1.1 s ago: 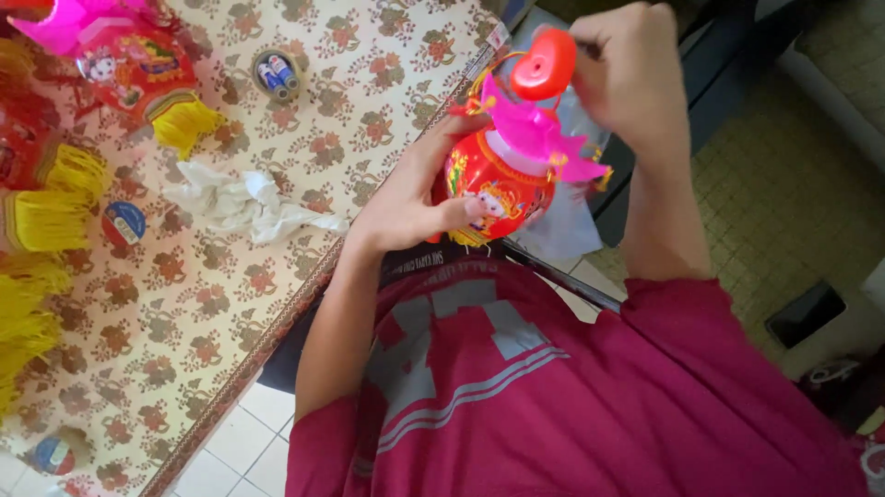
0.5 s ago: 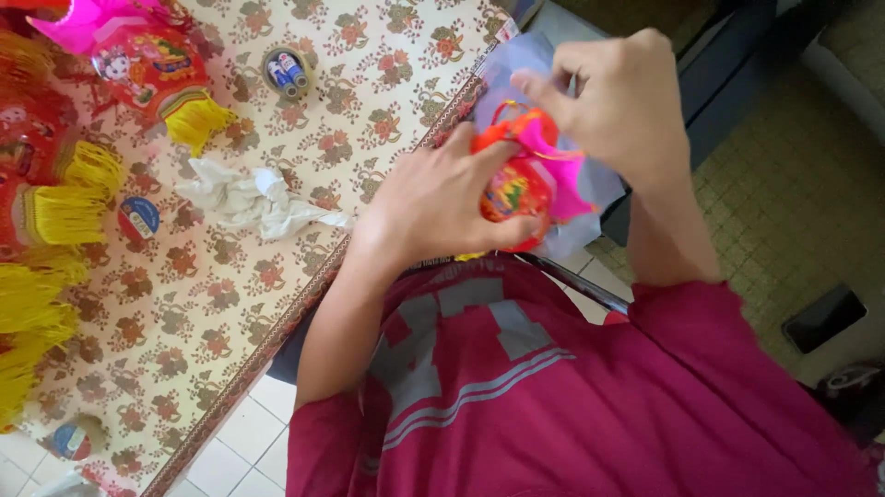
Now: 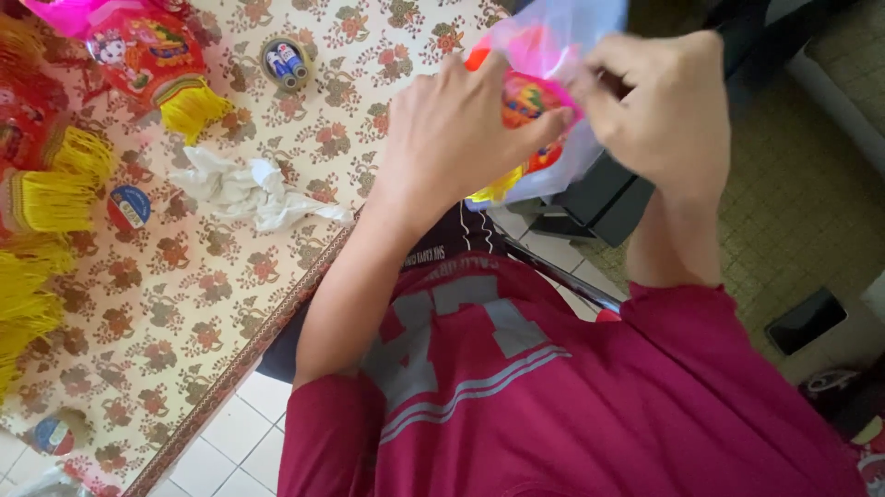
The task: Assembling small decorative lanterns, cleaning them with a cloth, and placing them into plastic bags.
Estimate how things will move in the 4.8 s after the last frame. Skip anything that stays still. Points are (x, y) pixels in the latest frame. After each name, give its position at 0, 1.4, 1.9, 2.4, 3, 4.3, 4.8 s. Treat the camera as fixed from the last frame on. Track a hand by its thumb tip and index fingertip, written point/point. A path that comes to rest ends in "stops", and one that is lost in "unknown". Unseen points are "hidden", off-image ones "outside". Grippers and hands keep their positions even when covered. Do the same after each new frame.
red lantern with pink top, handle and yellow tassel: (526, 113) (543, 106) (528, 145) (548, 113) (585, 94) (457, 24) outside
clear plastic bag: (560, 90) (589, 82) (536, 82) (536, 64) (562, 66) (469, 42) (457, 35)
left hand: (567, 116)/(496, 77) (469, 31)/(463, 20) outside outside outside unknown

